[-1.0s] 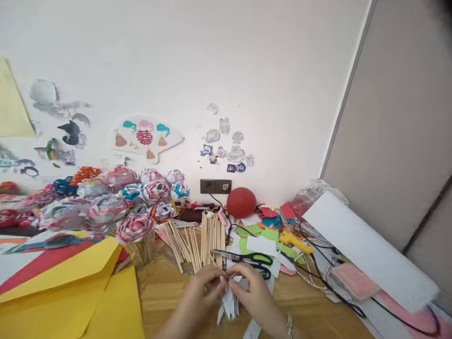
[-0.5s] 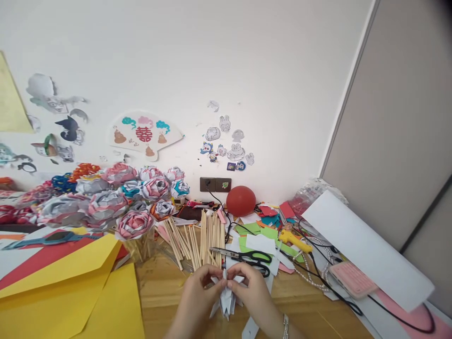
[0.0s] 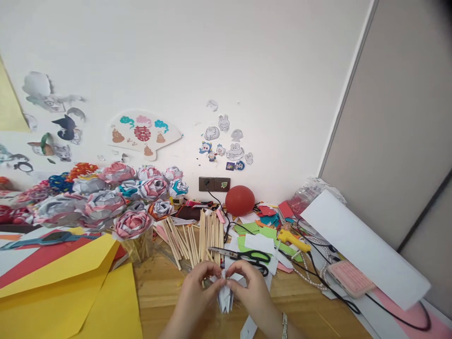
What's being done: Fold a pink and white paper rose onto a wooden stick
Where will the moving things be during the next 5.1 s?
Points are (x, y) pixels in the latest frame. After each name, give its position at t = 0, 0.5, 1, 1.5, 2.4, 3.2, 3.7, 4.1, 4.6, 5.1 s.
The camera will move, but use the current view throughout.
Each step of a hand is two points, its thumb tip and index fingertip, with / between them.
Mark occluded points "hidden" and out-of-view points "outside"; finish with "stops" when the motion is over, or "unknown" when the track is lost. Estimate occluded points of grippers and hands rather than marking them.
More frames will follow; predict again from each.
pink and white paper rose: (225, 295) (226, 291) (227, 300) (228, 309) (229, 313) (225, 314) (219, 272) (227, 269) (231, 291) (228, 302)
left hand: (221, 280)/(220, 277) (223, 281)/(223, 281) (226, 283)/(223, 287) (223, 290)/(223, 297) (229, 283)/(223, 293) (223, 283)/(221, 292) (212, 259)/(212, 263) (220, 267)/(216, 262) (220, 272)/(224, 267) (227, 286)/(224, 289)
right hand: (230, 282)/(228, 275) (230, 283)/(228, 276) (231, 287)/(233, 281) (232, 293)/(233, 289) (223, 294)/(221, 295) (228, 308)/(216, 318) (248, 251)/(241, 253) (238, 261)/(236, 260) (230, 276)/(227, 270) (228, 283)/(228, 279)

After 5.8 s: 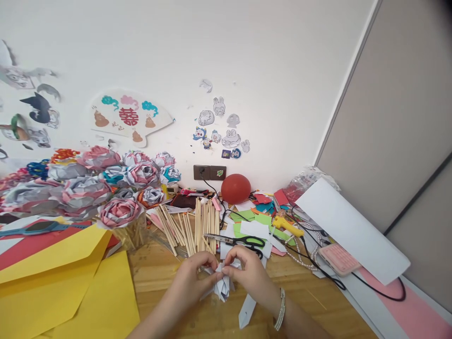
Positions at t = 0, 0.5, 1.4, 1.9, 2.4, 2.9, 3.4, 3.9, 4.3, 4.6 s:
pink and white paper rose: (222, 285) (218, 288) (224, 299) (223, 297) (221, 295) (217, 293) (218, 293) (217, 295) (219, 268) (225, 270)
left hand: (221, 272)/(216, 276) (221, 276)/(218, 278) (225, 281)/(220, 281) (222, 283)/(220, 286) (219, 267)/(224, 267) (219, 269)/(213, 278) (219, 269)/(215, 279) (219, 268)/(215, 279) (212, 254)/(211, 264) (216, 259)/(216, 264)
right hand: (225, 268)/(226, 266) (221, 275)/(223, 272) (224, 286)/(230, 283) (225, 283)/(226, 285) (219, 278)/(225, 286) (220, 281)/(214, 286) (219, 276)/(217, 283) (216, 292)/(212, 291) (228, 261)/(222, 259) (230, 256)/(227, 250)

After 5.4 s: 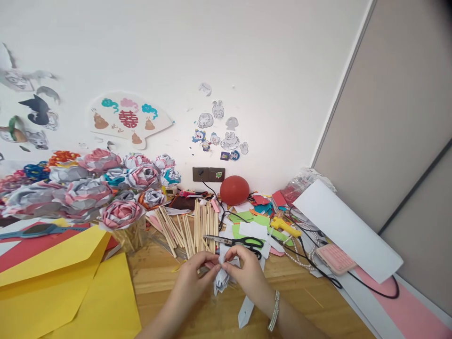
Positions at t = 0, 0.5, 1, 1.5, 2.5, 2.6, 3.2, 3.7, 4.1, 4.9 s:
pink and white paper rose: (222, 278) (222, 280) (221, 289) (221, 289) (214, 283) (213, 282) (223, 274) (223, 275) (218, 280) (220, 284)
left hand: (219, 265)/(223, 264) (219, 267)/(220, 273) (219, 274)/(219, 280) (220, 269)/(220, 270) (218, 258)/(210, 269) (217, 256)/(209, 267) (222, 262)/(218, 257) (221, 267)/(225, 258) (220, 263)/(214, 267) (219, 266)/(218, 273)
right hand: (226, 264)/(227, 262) (223, 266)/(228, 270) (225, 276)/(228, 274) (223, 274)/(221, 280) (216, 290)/(208, 276) (216, 290)/(209, 279) (225, 258)/(226, 256) (227, 261)/(225, 258) (223, 267)/(222, 264) (227, 270)/(220, 264)

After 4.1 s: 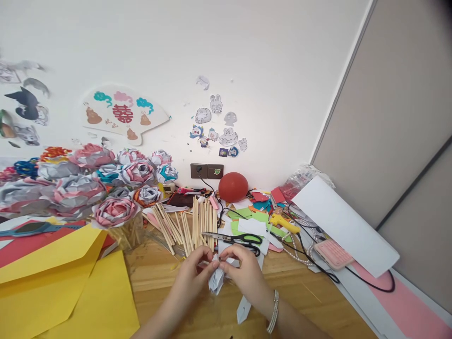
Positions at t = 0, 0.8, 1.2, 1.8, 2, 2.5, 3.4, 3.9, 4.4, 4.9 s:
pink and white paper rose: (217, 277) (218, 281) (216, 281) (218, 282) (218, 282) (219, 283) (217, 294) (213, 293) (211, 281) (213, 286)
left hand: (218, 260)/(213, 264) (218, 263)/(216, 271) (219, 263)/(219, 268) (218, 265)/(218, 271) (217, 264)/(216, 270) (218, 270)/(212, 282) (214, 279)/(214, 285) (218, 269)/(211, 280) (218, 255)/(215, 268) (220, 259)/(214, 269)
right hand: (222, 264)/(220, 261) (225, 267)/(219, 261) (221, 269)/(219, 262) (224, 263)/(223, 264) (223, 264)/(223, 268) (224, 267)/(222, 275) (222, 276)/(222, 275) (219, 272)/(218, 280) (217, 269)/(214, 269) (220, 267)/(213, 273)

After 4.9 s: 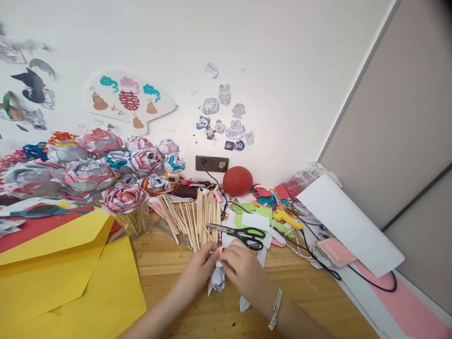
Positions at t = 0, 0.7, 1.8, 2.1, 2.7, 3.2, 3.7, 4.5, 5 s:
pink and white paper rose: (218, 275) (216, 273) (217, 266) (221, 272) (220, 273) (227, 271) (229, 266) (230, 273) (227, 273)
left hand: (225, 250)/(218, 259) (222, 246)/(215, 258) (223, 245)/(218, 256) (226, 252)/(223, 252) (224, 256)/(219, 255) (226, 257)/(218, 254) (223, 256)/(224, 252) (223, 262)/(226, 264) (224, 262)/(223, 266)
right hand: (224, 257)/(218, 263) (217, 267)/(214, 263) (226, 252)/(226, 247) (225, 255)/(225, 251) (225, 255)/(226, 255) (224, 254)/(224, 251) (228, 253)/(230, 252) (224, 259)/(229, 260) (224, 260)/(227, 263)

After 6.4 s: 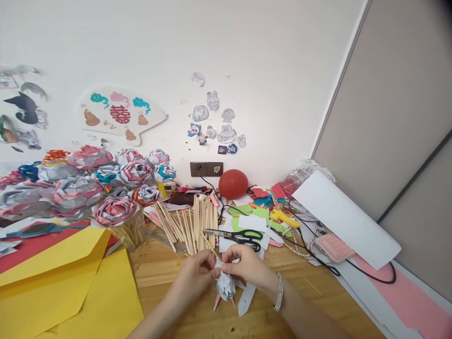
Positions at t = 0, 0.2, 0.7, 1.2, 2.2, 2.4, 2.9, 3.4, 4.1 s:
pink and white paper rose: (225, 284) (223, 283) (221, 283) (223, 281) (211, 279) (212, 279) (212, 278) (214, 262) (224, 269)
left hand: (220, 269)/(216, 276) (217, 264)/(214, 275) (215, 266)/(214, 281) (220, 263)/(220, 263) (216, 253)/(210, 264) (216, 253)/(210, 264) (216, 250)/(210, 263) (212, 245)/(207, 254) (221, 259)/(223, 251)
right hand: (222, 269)/(224, 265) (221, 264)/(224, 263) (225, 265)/(223, 267) (226, 265)/(220, 266) (214, 285)/(208, 282) (212, 279)/(210, 273) (213, 278)/(210, 273) (229, 246)/(223, 238) (226, 256)/(224, 252)

